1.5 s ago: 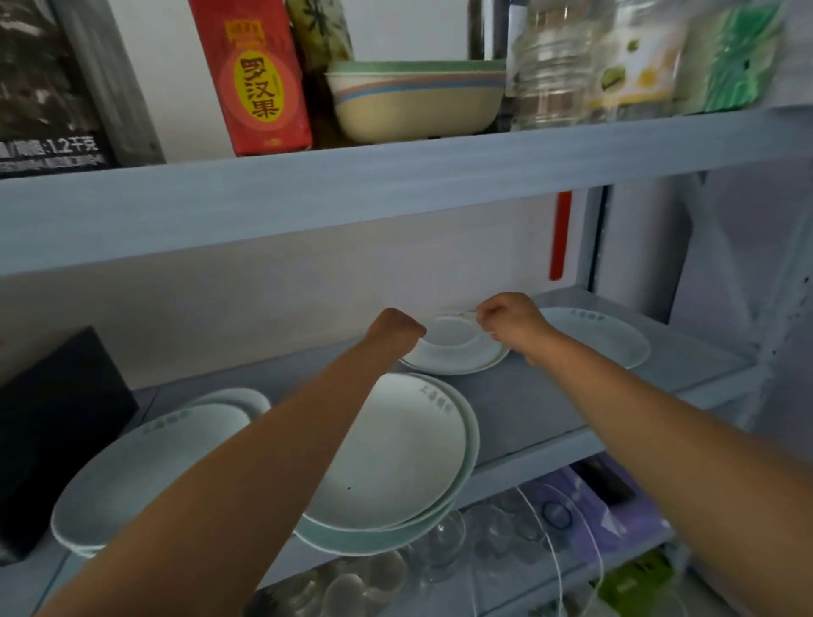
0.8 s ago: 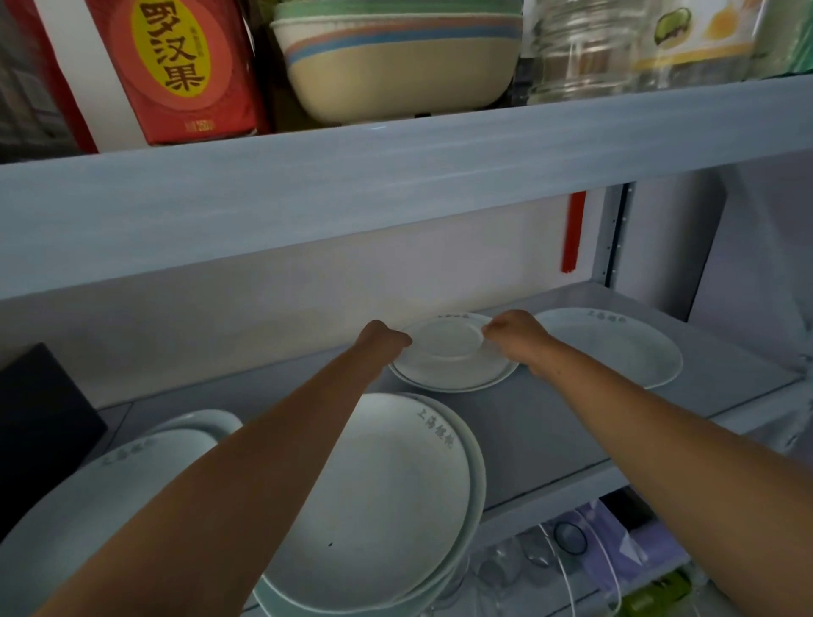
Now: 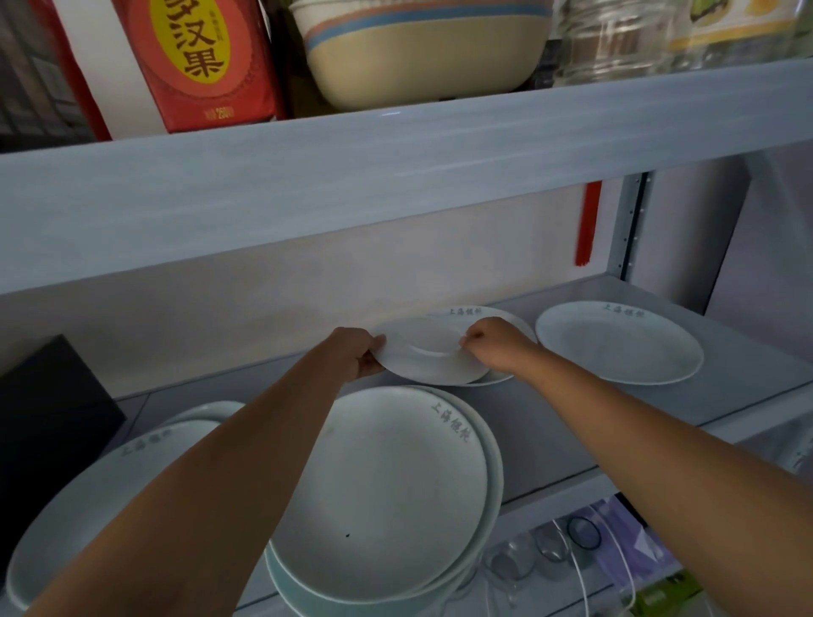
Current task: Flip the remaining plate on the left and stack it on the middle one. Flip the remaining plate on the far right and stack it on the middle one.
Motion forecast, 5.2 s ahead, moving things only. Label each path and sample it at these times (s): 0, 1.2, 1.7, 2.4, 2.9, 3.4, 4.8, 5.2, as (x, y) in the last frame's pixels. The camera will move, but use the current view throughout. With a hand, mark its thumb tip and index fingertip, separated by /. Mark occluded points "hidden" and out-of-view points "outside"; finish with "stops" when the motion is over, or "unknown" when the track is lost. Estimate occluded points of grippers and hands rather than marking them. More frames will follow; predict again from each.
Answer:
small white plate: (429, 349) (493, 294) (327, 322) (127, 411) (141, 472) (142, 491) (115, 496) (115, 496)
left hand: (388, 344)/(385, 347) (404, 312)/(404, 321) (248, 361)/(256, 356) outside/(17, 475) (30, 544)/(31, 558) (50, 535)/(33, 576) (367, 331)/(361, 349) (419, 331)/(413, 344)
right hand: (463, 339)/(468, 353) (541, 324)/(534, 298) (388, 341)/(386, 325) (245, 383)/(239, 387) (247, 425)/(249, 429) (256, 427)/(262, 432) (437, 333)/(443, 344) (534, 341)/(530, 359)

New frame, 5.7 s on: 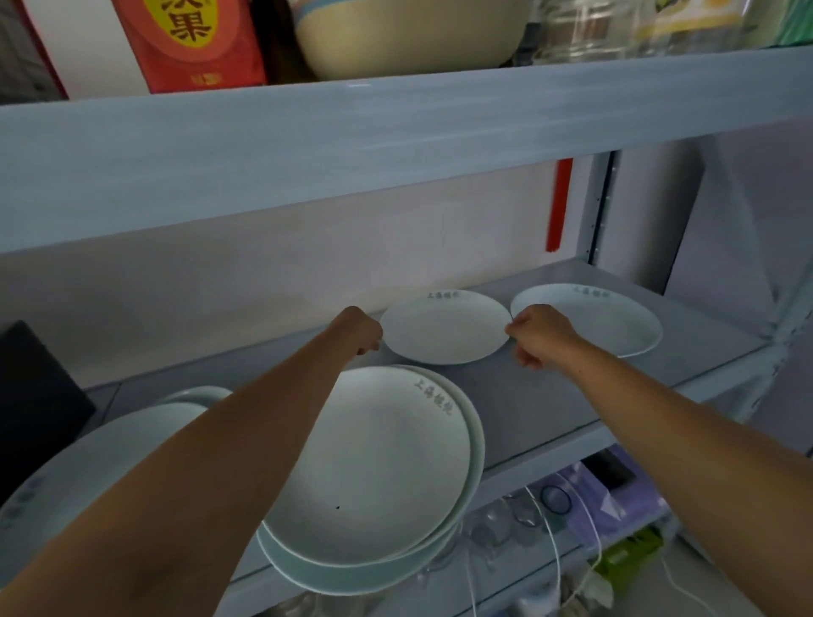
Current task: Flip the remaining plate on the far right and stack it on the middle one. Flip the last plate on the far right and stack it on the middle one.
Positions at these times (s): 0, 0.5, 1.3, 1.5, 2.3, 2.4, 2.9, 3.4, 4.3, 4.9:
large white plate with lettering: (446, 326) (442, 316) (391, 310) (365, 352) (368, 444) (370, 442) (373, 440) (375, 440) (381, 463) (381, 463)
left hand: (374, 341)/(370, 345) (388, 344)/(379, 342) (298, 358)/(280, 355) (253, 403)/(242, 416) (257, 502)/(253, 498) (260, 505)/(256, 499) (256, 505)/(254, 504) (277, 470)/(274, 471) (500, 299)/(484, 311) (532, 310)/(519, 323)
right hand: (511, 328)/(513, 343) (497, 331)/(496, 304) (480, 320)/(493, 263) (479, 357)/(491, 288) (484, 433)/(490, 375) (481, 436)/(488, 379) (468, 445)/(467, 401) (457, 419)/(462, 387) (568, 294)/(569, 295) (645, 302)/(650, 314)

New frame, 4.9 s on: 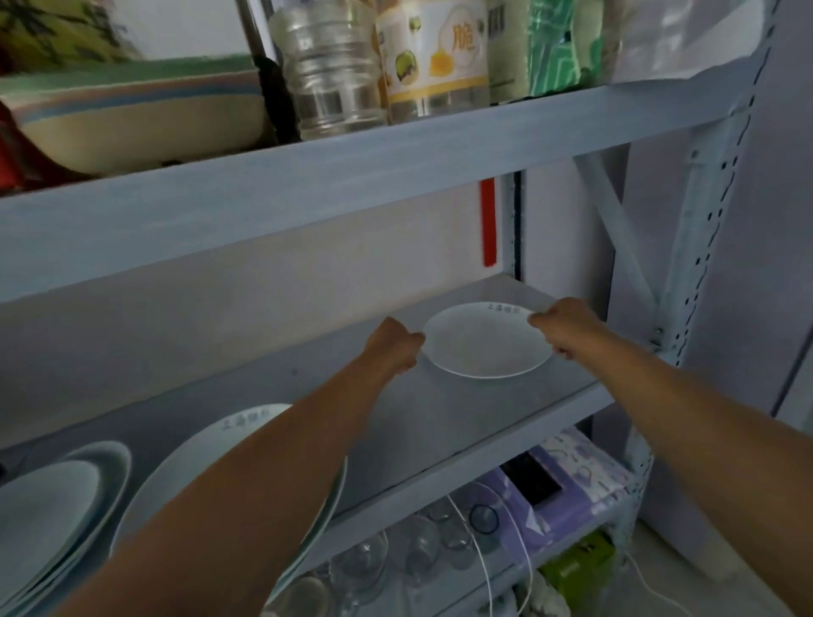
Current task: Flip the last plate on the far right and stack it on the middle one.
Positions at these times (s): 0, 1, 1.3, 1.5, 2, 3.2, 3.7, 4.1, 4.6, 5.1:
large white plate with lettering: (210, 477) (210, 477) (210, 477) (210, 477) (210, 477) (210, 477) (210, 477) outside (221, 597) outside
large white plate with lettering: (486, 340) (432, 323) (333, 341) (258, 369) (202, 441) (223, 498) (229, 503) (239, 493) (252, 490) (230, 504)
stack of large white plates: (318, 515) (318, 515) (318, 515) (318, 515) (318, 515) (318, 515) (318, 515) (294, 535) (296, 531) (248, 559)
left hand: (425, 336)/(415, 349) (366, 351)/(373, 353) (247, 390)/(257, 387) (151, 434)/(166, 434) (83, 518)/(107, 518) (114, 549)/(89, 584) (100, 519)/(109, 507) (136, 503)/(149, 503) (154, 485)/(168, 489) (182, 428)/(185, 436)
right hand: (529, 319)/(539, 330) (498, 323)/(505, 289) (416, 331)/(425, 286) (360, 347)/(369, 299) (316, 408)/(327, 359) (313, 444)/(350, 398) (306, 422)/(338, 387) (292, 424)/(332, 402) (297, 422)/(325, 423) (221, 587)/(256, 498)

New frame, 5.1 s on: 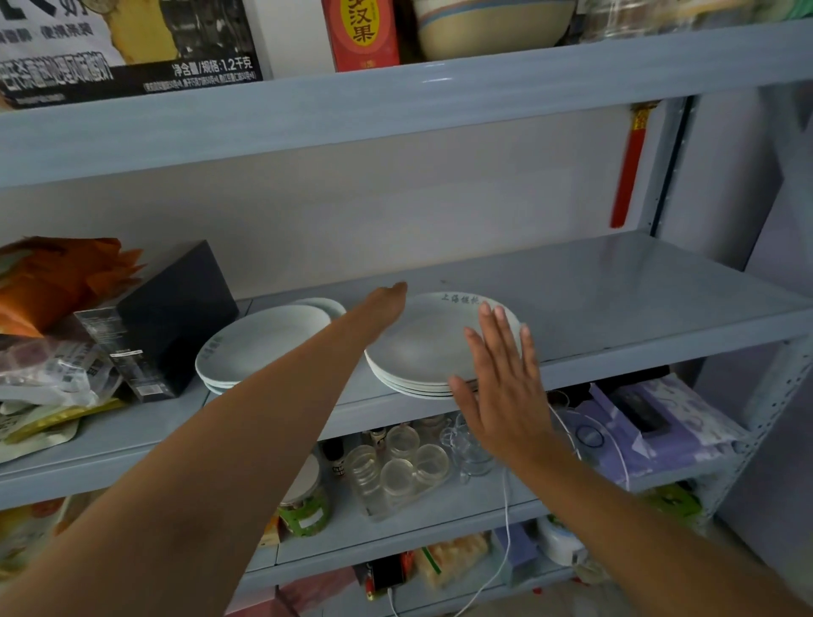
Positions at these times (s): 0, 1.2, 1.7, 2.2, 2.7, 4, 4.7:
small white plate: (260, 341) (260, 341) (260, 341) (260, 341) (268, 340) (277, 352) (298, 353)
large white plate with lettering: (426, 384) (447, 366) (444, 363) (355, 355) stops
large white plate with lettering: (440, 337) (443, 324) (442, 322) stops
stack of large white plates: (426, 393) (449, 375) (446, 372) (357, 364) stops
stack of small white plates: (318, 308) (318, 308) (318, 308) (318, 308) (290, 383) (296, 397) (315, 400)
left hand: (402, 282)/(389, 297) (442, 384)/(378, 320) (443, 382)/(377, 319) (281, 303)/(264, 303) (210, 321)/(201, 345) (203, 320)/(217, 345) (229, 313)/(248, 338)
right hand: (453, 374)/(471, 329) (472, 374)/(499, 308) (469, 372)/(498, 303) (374, 264)/(387, 263) (296, 275)/(320, 298) (309, 283)/(316, 305) (321, 282)/(350, 309)

